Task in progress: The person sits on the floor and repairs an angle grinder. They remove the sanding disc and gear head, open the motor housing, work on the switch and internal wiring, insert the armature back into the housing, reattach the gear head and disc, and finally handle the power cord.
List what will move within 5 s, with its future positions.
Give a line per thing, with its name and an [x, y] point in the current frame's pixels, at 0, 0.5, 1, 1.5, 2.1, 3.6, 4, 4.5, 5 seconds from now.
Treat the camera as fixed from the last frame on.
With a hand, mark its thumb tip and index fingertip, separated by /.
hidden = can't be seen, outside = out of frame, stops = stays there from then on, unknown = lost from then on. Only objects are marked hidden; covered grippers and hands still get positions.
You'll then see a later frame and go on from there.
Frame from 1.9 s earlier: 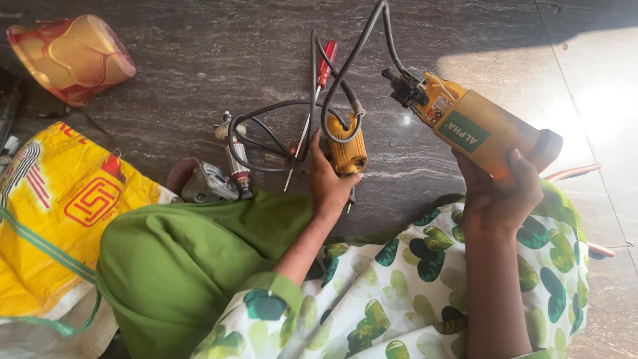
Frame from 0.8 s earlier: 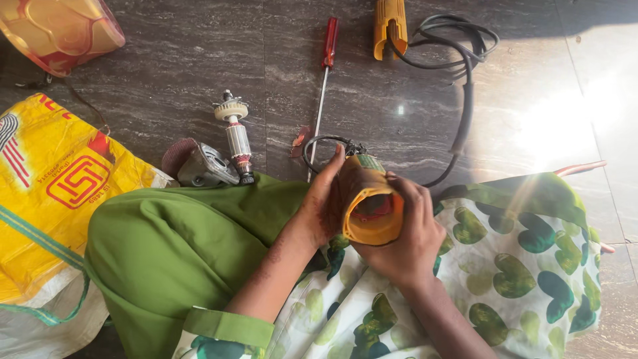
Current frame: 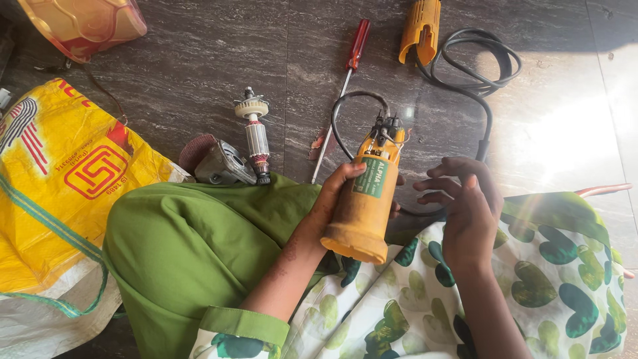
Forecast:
yellow grinder motor housing: [367, 197] [379, 205] [378, 215] [381, 199] [367, 192] [359, 191] [364, 183] [363, 166] [362, 160]
left hand: [359, 164]/[394, 167] [380, 191]/[381, 147] [378, 203]/[384, 153] [398, 197]/[384, 146] [372, 170]/[371, 149] [352, 163]/[356, 144] [361, 165]/[360, 140] [364, 171]/[354, 133] [355, 180]/[341, 174]
right hand: [469, 178]/[446, 166] [439, 156]/[425, 159] [416, 78]/[406, 81] [416, 144]/[409, 128] [409, 170]/[416, 143] [410, 188]/[430, 167] [400, 180]/[402, 166] [402, 178]/[407, 174] [390, 193]/[396, 180]

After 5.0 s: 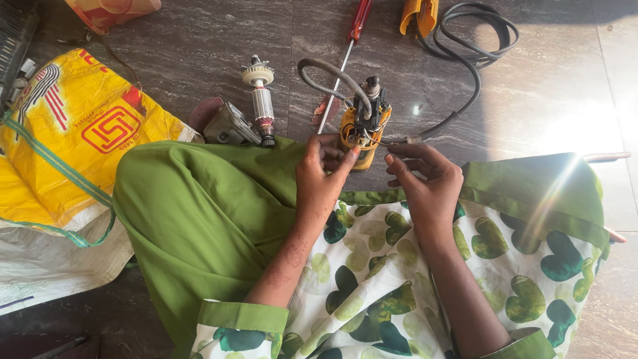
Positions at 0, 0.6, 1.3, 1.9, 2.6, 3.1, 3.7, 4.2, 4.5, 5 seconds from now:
left hand: [356, 149]/[342, 144] [373, 158]/[380, 155] [367, 159]/[371, 160] [371, 159]/[370, 160] [370, 159]/[371, 161] [371, 158]/[372, 160] [370, 164]/[368, 171] [359, 159]/[362, 167] [356, 151]/[350, 152] [354, 147]/[340, 125]
right hand: [388, 158]/[394, 147] [388, 165]/[392, 159] [389, 179]/[395, 160] [387, 178]/[389, 168] [379, 179]/[386, 164] [406, 173]/[401, 176] [392, 174]/[387, 177] [383, 145]/[391, 135] [379, 158]/[387, 150] [384, 165]/[389, 142]

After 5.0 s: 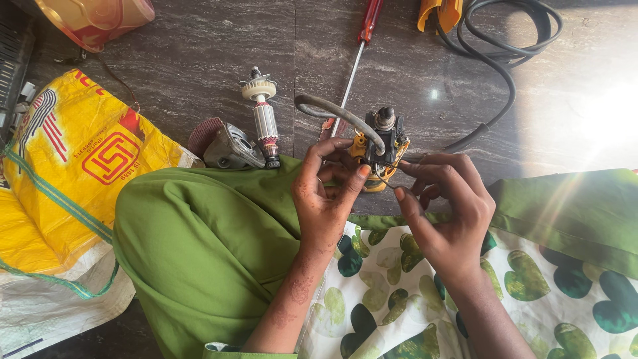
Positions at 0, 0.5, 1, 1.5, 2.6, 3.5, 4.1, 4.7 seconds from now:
left hand: [368, 168]/[351, 143] [386, 174]/[340, 126] [387, 196]/[356, 125] [389, 179]/[350, 127] [395, 183]/[359, 135] [402, 187]/[369, 134] stops
right hand: [402, 187]/[407, 163] [418, 163]/[399, 136] [409, 163]/[435, 107] [418, 161]/[431, 122] [404, 167]/[407, 150] [396, 166]/[410, 129] [401, 162]/[410, 130] [402, 171]/[413, 130]

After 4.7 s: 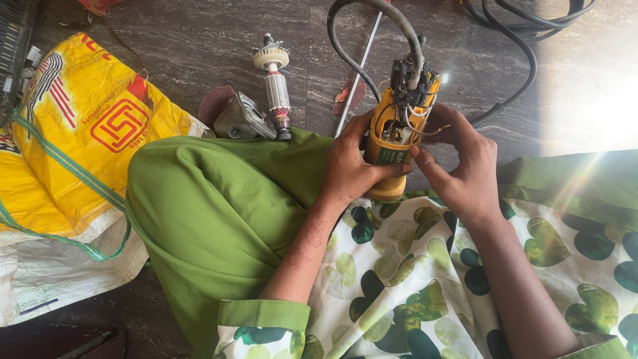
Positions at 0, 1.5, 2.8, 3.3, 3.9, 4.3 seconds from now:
yellow grinder motor housing: [399, 138] [405, 142] [407, 140] [412, 144] [413, 150] [418, 151]
left hand: [410, 169]/[381, 108] [396, 144]/[385, 107] [403, 140]/[390, 103] [403, 142]/[394, 103] [413, 153]/[405, 111] [419, 158]/[408, 112]
right hand: [415, 148]/[429, 105] [411, 150]/[437, 121] [417, 144]/[440, 112] [432, 142]/[434, 106] [438, 139]/[453, 127] [451, 139]/[459, 130]

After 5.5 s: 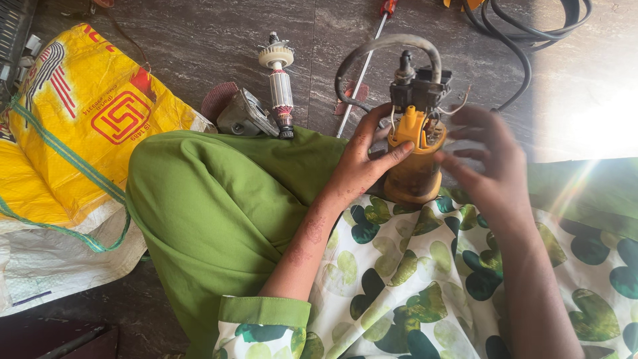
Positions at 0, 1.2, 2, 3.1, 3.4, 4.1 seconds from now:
yellow grinder motor housing: [415, 148] [453, 131] [450, 126] [430, 135] [437, 145] [436, 146]
left hand: [410, 148]/[396, 103] [434, 187]/[405, 99] [464, 188]/[420, 100] [445, 183]/[410, 102] [443, 194]/[424, 111] [442, 194]/[422, 111]
right hand: [430, 158]/[460, 108] [469, 112]/[422, 112] [477, 119]/[461, 110] [453, 150]/[450, 135] [424, 175]/[425, 143] [419, 167]/[421, 147]

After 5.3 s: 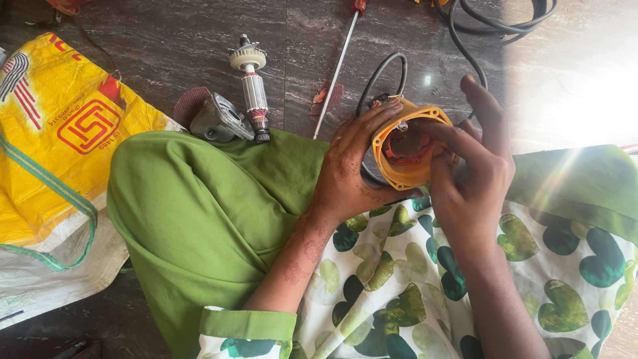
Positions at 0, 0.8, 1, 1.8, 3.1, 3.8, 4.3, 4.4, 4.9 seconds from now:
yellow grinder motor housing: [411, 143] [412, 140] [413, 145] [407, 138] [405, 116] [365, 111] [344, 124] [342, 124] [359, 117]
left hand: [419, 189]/[397, 109] [414, 195]/[406, 115] [414, 195]/[408, 116] [417, 189]/[403, 110] [421, 168]/[376, 95] [380, 155]/[346, 100] [271, 119]/[302, 104] [270, 116]/[304, 103] [305, 111]/[332, 101]
right hand: [447, 156]/[423, 127] [399, 173]/[399, 150] [398, 168]/[399, 148] [393, 170]/[396, 146] [456, 138]/[441, 115] [382, 168]/[418, 89] [382, 166]/[405, 118] [387, 169]/[406, 126] [402, 178]/[413, 162]

